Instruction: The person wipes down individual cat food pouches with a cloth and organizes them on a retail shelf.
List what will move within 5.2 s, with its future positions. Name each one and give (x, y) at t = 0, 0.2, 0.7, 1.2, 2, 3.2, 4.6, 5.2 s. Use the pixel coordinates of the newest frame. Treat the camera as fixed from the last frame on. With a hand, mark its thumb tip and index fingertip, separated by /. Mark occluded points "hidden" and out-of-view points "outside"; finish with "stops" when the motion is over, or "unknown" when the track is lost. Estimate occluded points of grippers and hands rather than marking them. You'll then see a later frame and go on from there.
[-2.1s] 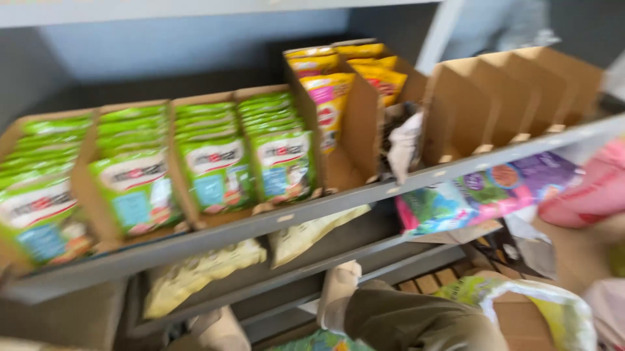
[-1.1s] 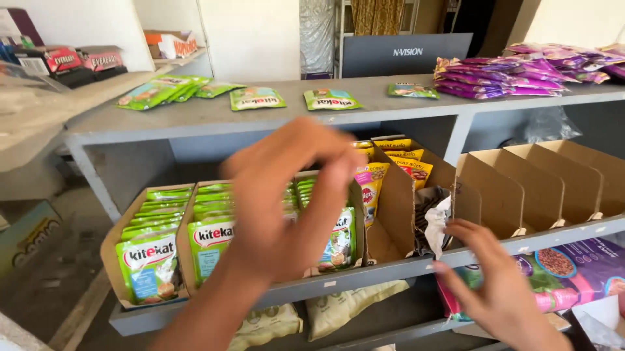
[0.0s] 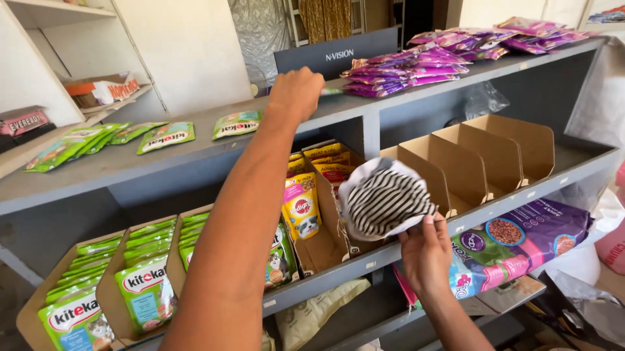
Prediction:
green Kitekat cat food pouch: (329, 92) (309, 75) (237, 237) (246, 286) (235, 301) (186, 288) (187, 306) (154, 296)
striped grey and white cloth: (386, 200) (391, 201) (353, 281) (268, 309) (258, 286) (163, 334) (223, 322) (108, 350)
left hand: (309, 99)/(313, 95) (288, 69)/(293, 63) (215, 215)/(222, 211) (234, 320)/(240, 309) (233, 305)/(238, 287) (158, 302)/(218, 267) (208, 317)/(238, 303) (134, 314)/(187, 277)
right hand: (429, 217)/(423, 213) (432, 221)/(425, 217) (395, 256)/(379, 248) (301, 248)/(281, 253) (301, 260)/(299, 258) outside/(186, 340) unknown

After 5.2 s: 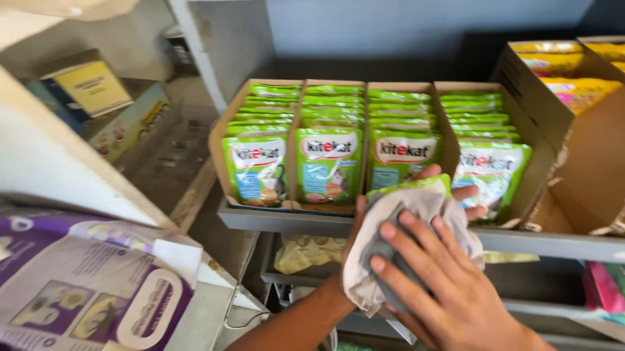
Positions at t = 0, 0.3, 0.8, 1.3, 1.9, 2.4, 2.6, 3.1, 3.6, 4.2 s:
green Kitekat cat food pouch: (415, 185) (385, 205) (440, 190) (419, 195) (395, 201) (421, 204) (412, 226) (422, 200) (492, 202) (442, 206)
striped grey and white cloth: (405, 244) (424, 230) (429, 250) (435, 244) (450, 237) (448, 257) (456, 240) (447, 252) (440, 248) (428, 261)
left hand: (364, 188)/(445, 175) (371, 194)/(431, 194) (389, 189)/(470, 205) (386, 193)/(452, 204) (376, 200)/(440, 204) (375, 190)/(468, 193) (392, 205)/(464, 206) (383, 186)/(480, 193) (395, 195)/(480, 206) (391, 190)/(482, 207)
right hand: (391, 300)/(383, 250) (418, 275)/(407, 233) (418, 287)/(408, 243) (409, 291)/(409, 237) (427, 280)/(425, 226) (432, 288)/(430, 238) (441, 282)/(440, 232) (443, 281)/(439, 228) (434, 285)/(431, 233) (431, 288)/(426, 239)

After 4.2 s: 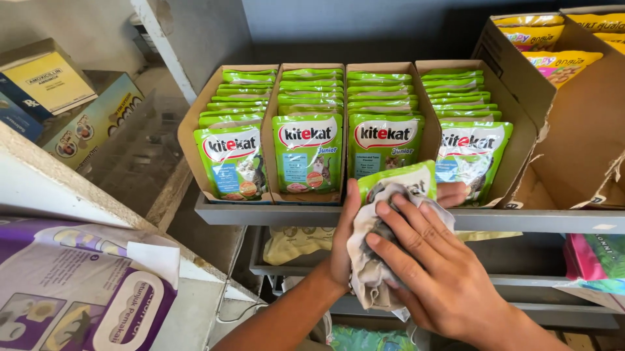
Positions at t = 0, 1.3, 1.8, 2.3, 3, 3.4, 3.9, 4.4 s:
green Kitekat cat food pouch: (398, 185) (372, 199) (384, 187) (374, 200) (363, 189) (359, 194) (337, 197) (330, 195)
striped grey and white cloth: (391, 244) (398, 226) (398, 224) (397, 243) (383, 252) (373, 254) (383, 260) (393, 242)
left hand: (345, 177)/(437, 182) (353, 178)/(423, 178) (367, 181)/(442, 190) (330, 170)/(418, 161) (302, 166)/(389, 138) (308, 172)/(381, 135) (271, 177)/(329, 125) (263, 179)/(324, 124)
right hand: (397, 270)/(385, 223) (404, 253)/(392, 208) (400, 252)/(387, 210) (409, 260)/(399, 218) (388, 285)/(363, 251) (390, 283)/(366, 250) (390, 294)/(371, 256) (398, 283)/(378, 245)

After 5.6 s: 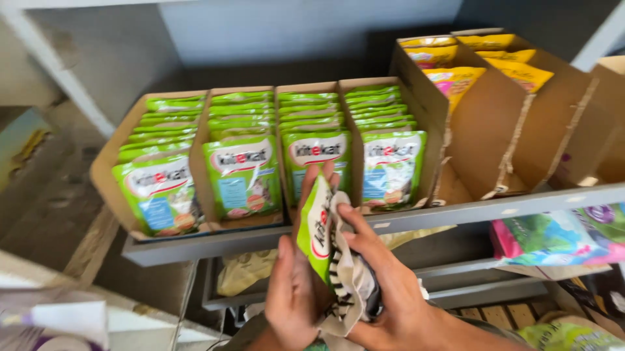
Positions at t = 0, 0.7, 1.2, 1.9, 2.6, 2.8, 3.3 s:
green Kitekat cat food pouch: (316, 229) (311, 221) (329, 192) (336, 200) (324, 203) (333, 198) (314, 210)
striped grey and white cloth: (350, 273) (451, 212) (341, 258) (335, 272) (342, 275) (345, 272) (349, 272)
left hand: (283, 231)/(315, 169) (278, 205)/(321, 156) (286, 199)/(358, 180) (288, 206)/(357, 179) (270, 200)/(350, 169) (281, 199)/(358, 175) (267, 216)/(344, 170)
right hand: (328, 313)/(349, 230) (427, 247)/(422, 212) (335, 317)/(313, 258) (324, 321)/(316, 249) (331, 310)/(320, 254) (333, 307)/(318, 250) (342, 306)/(331, 252)

